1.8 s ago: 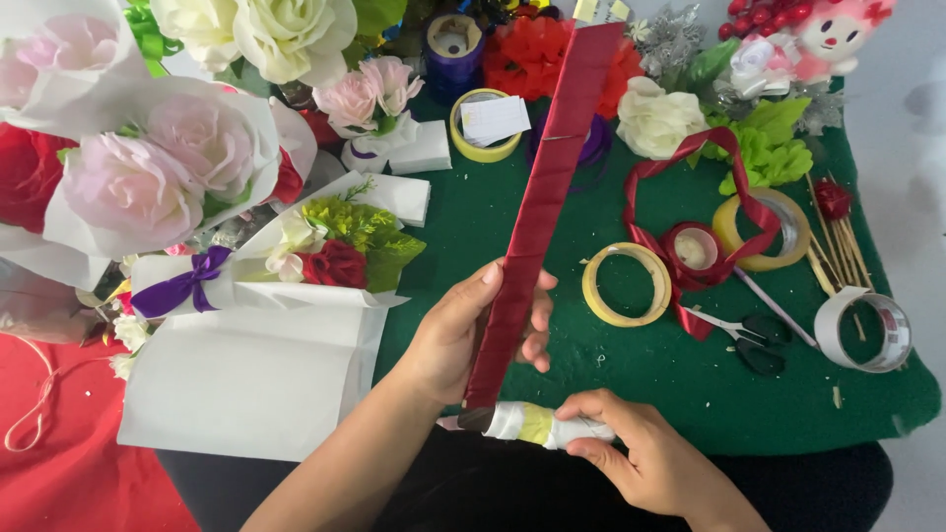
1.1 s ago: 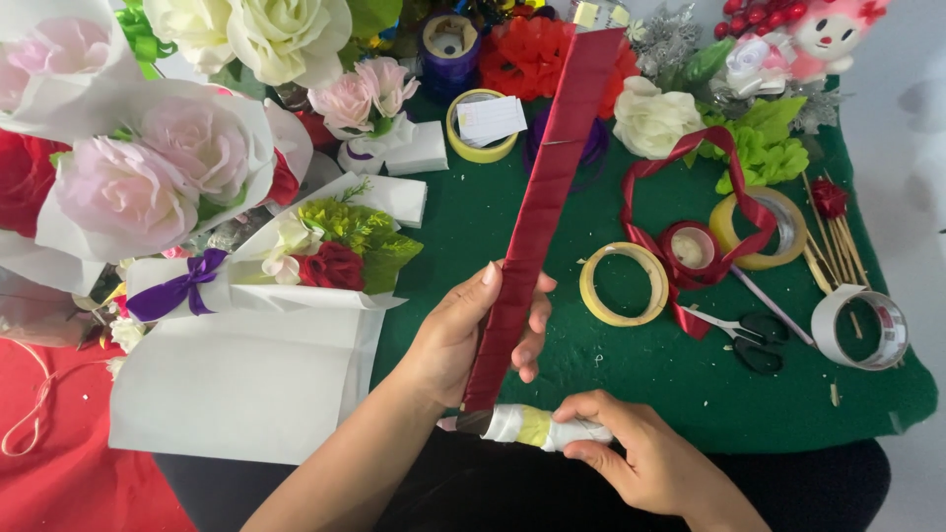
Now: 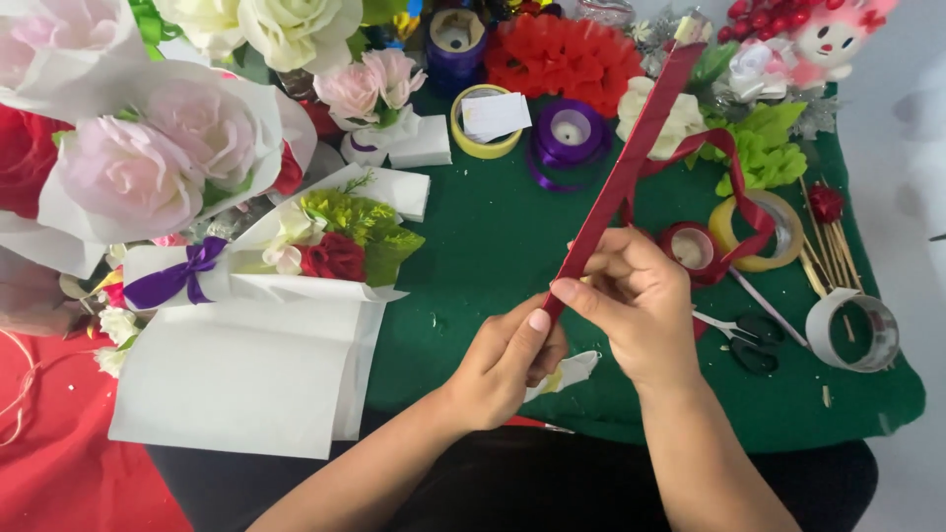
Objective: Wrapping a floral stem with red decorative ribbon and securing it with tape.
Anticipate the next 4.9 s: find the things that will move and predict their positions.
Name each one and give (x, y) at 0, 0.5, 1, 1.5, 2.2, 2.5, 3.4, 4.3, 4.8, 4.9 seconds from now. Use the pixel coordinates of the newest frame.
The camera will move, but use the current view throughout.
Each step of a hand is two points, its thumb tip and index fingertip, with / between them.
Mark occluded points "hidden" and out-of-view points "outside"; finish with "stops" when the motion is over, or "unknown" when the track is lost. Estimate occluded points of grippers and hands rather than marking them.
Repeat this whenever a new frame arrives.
flat stick wrapped in red ribbon: (613, 195) (634, 203) (633, 204) (628, 201) (635, 203) (634, 207) (636, 207) (620, 199) (641, 210) (647, 212)
left hand: (539, 313)/(558, 361) (545, 325)/(574, 357) (548, 330)/(570, 365) (550, 326)/(565, 370) (549, 317)/(596, 299) (550, 319)/(597, 306) (551, 317)/(597, 312) (555, 278)/(584, 329) (555, 291)/(589, 335) (557, 296)/(592, 338)
right hand: (551, 287)/(573, 246) (561, 288)/(581, 253) (557, 313)/(574, 239) (563, 299)/(585, 233) (574, 285)/(567, 274) (587, 271)/(574, 269) (594, 255)/(582, 259) (595, 253)/(582, 237) (642, 225)/(619, 212) (634, 224)/(623, 217)

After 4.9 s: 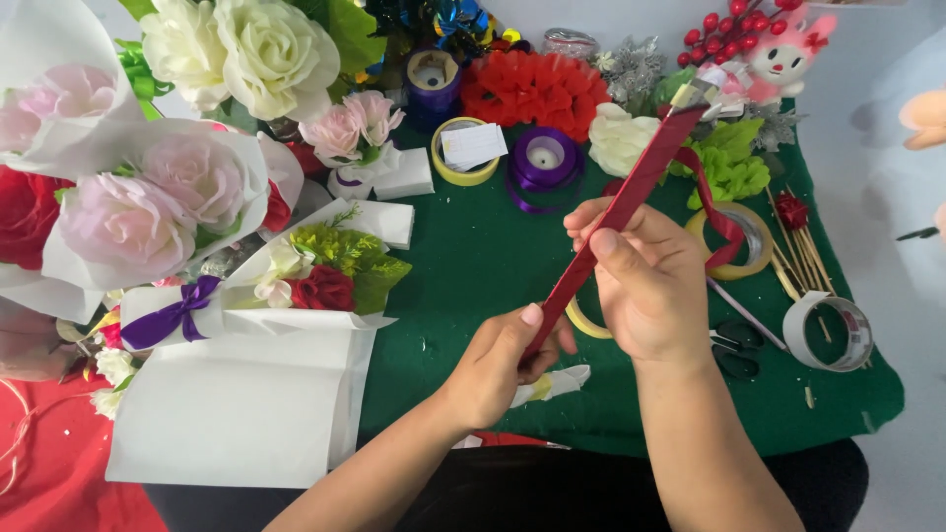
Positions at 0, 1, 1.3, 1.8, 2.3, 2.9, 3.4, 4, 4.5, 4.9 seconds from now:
flat stick wrapped in red ribbon: (610, 226) (615, 229) (617, 233) (637, 219) (637, 223) (636, 219) (639, 221) (641, 220) (635, 223) (642, 233)
left hand: (534, 309)/(571, 348) (534, 313)/(571, 351) (536, 294)/(571, 304) (576, 255)/(595, 317) (571, 257)/(593, 322) (572, 259)/(592, 321) (577, 263)/(594, 321) (578, 261)/(592, 322) (561, 265)/(597, 321) (568, 273)/(600, 329)
right hand: (598, 238)/(589, 232) (582, 251)/(588, 244) (586, 249)/(592, 242) (598, 242)/(592, 242) (600, 246)/(598, 239) (611, 239)/(597, 230) (618, 258)/(598, 234) (602, 246)/(593, 239) (684, 234)/(663, 204) (667, 213)/(666, 214)

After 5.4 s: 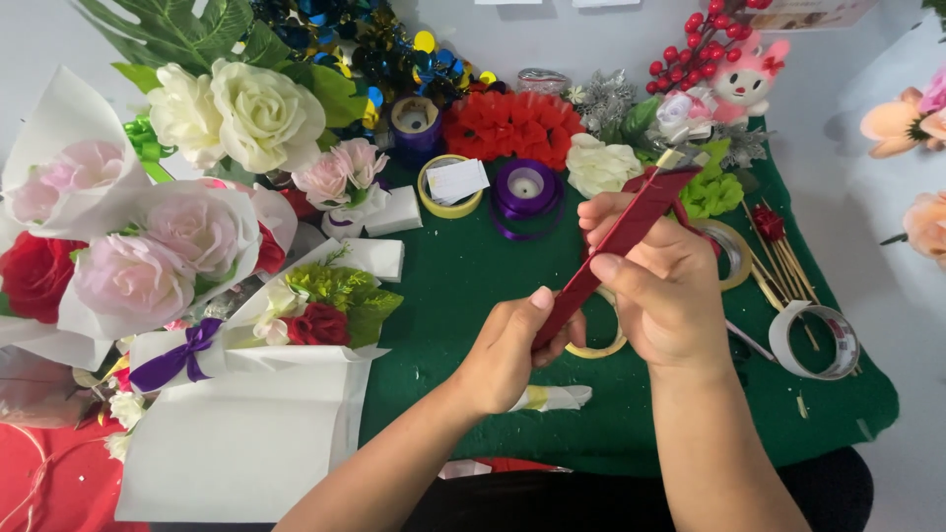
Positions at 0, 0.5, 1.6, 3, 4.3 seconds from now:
left hand: (544, 293)/(581, 346) (546, 294)/(581, 347) (547, 276)/(571, 353) (555, 273)/(589, 290) (554, 218)/(615, 300)
right hand: (596, 261)/(600, 230) (601, 254)/(603, 240) (597, 269)/(587, 232) (636, 222)/(629, 219) (650, 285)/(646, 246)

